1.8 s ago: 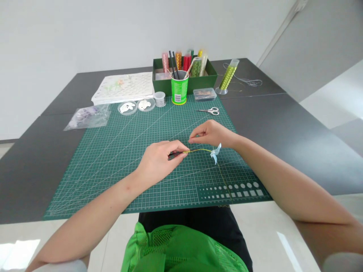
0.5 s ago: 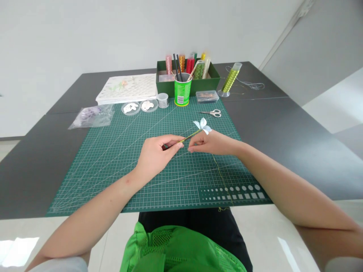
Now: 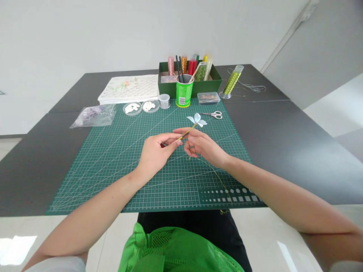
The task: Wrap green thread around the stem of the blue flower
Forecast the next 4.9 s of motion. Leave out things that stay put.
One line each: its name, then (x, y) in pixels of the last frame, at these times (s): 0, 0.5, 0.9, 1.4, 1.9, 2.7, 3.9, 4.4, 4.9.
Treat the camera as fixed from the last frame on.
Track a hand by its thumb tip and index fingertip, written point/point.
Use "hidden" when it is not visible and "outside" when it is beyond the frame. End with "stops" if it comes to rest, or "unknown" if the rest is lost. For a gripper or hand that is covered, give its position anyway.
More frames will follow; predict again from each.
blue flower on a stem: (185, 134) (186, 132) (186, 134) (191, 140) (187, 133) (181, 132) (197, 157) (202, 159) (199, 153)
green thread: (212, 168) (217, 176) (216, 171) (213, 168) (215, 168) (191, 148) (190, 148) (194, 140) (190, 142)
left hand: (181, 141)/(185, 138) (183, 141)/(182, 136) (184, 137)/(190, 149) (190, 144)/(189, 157) (186, 138)/(186, 150) (175, 137)/(173, 150) (189, 157)/(183, 172) (194, 160)/(196, 166) (191, 155)/(195, 155)
right hand: (185, 139)/(174, 134) (182, 134)/(183, 137) (183, 136)/(185, 138) (184, 139)/(185, 142) (185, 138)/(183, 142) (192, 146)/(188, 148) (191, 143)/(186, 141) (193, 127)/(189, 126) (189, 137)/(186, 136)

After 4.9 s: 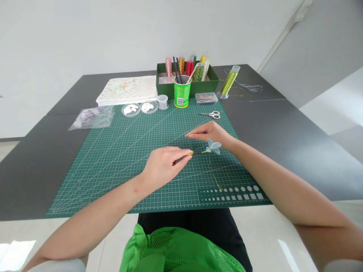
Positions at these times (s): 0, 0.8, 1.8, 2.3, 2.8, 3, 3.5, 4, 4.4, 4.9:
blue flower on a stem: (198, 153) (195, 148) (190, 136) (174, 122) (149, 110) (150, 110) (188, 127) (185, 129) (185, 130) (186, 134)
green thread: (189, 142) (188, 141) (202, 142) (208, 117) (201, 128) (196, 136) (230, 133) (227, 132) stops
left hand: (190, 155)/(193, 155) (187, 151)/(189, 151) (181, 143)/(187, 140) (167, 130)/(170, 125) (146, 118)/(148, 109) (147, 117)/(149, 109) (175, 136)/(186, 131) (180, 136)/(180, 129) (183, 137)/(184, 149) (184, 136)/(178, 158)
right hand: (187, 137)/(185, 137) (187, 138)/(185, 139) (198, 124)/(196, 130) (225, 103)/(224, 109) unknown

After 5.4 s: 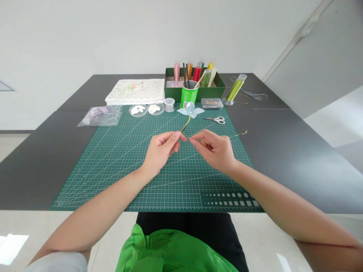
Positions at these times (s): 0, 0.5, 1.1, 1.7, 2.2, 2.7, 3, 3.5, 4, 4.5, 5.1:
blue flower on a stem: (184, 128) (189, 148) (202, 160) (186, 128) (185, 131) (201, 157) (204, 156) (185, 129) (182, 127) (189, 136) (190, 140)
green thread: (231, 137) (238, 133) (197, 150) (191, 141) (189, 142) (197, 145) (197, 144) (192, 138) (190, 137) (237, 130) (235, 132)
left hand: (181, 131)/(187, 143) (186, 147)/(179, 162) (195, 161)/(195, 164) (179, 135)/(183, 131) (180, 136)/(180, 147) (195, 158)/(199, 161) (196, 157)/(201, 151) (180, 133)/(188, 133) (182, 131)/(186, 131) (190, 138)/(193, 141) (191, 143)/(195, 145)
right hand: (192, 140)/(192, 144) (197, 147)/(198, 151) (196, 142)/(196, 144) (191, 140)/(190, 145) (196, 146)/(193, 150) (200, 137)/(198, 141) (198, 136)/(197, 140) (194, 139)/(192, 143) (193, 139)/(191, 142) (196, 130)/(194, 132) (196, 132)/(195, 137)

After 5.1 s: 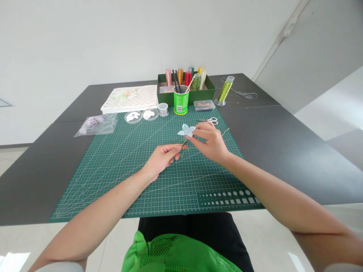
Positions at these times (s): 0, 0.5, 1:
blue flower on a stem: (184, 144) (181, 139) (177, 134)
green thread: (225, 132) (217, 139) (218, 138)
left hand: (184, 146)/(189, 148) (182, 141)/(182, 152) (177, 138)/(181, 143)
right hand: (188, 135)/(188, 140) (181, 144)/(173, 142) (187, 148)/(179, 148)

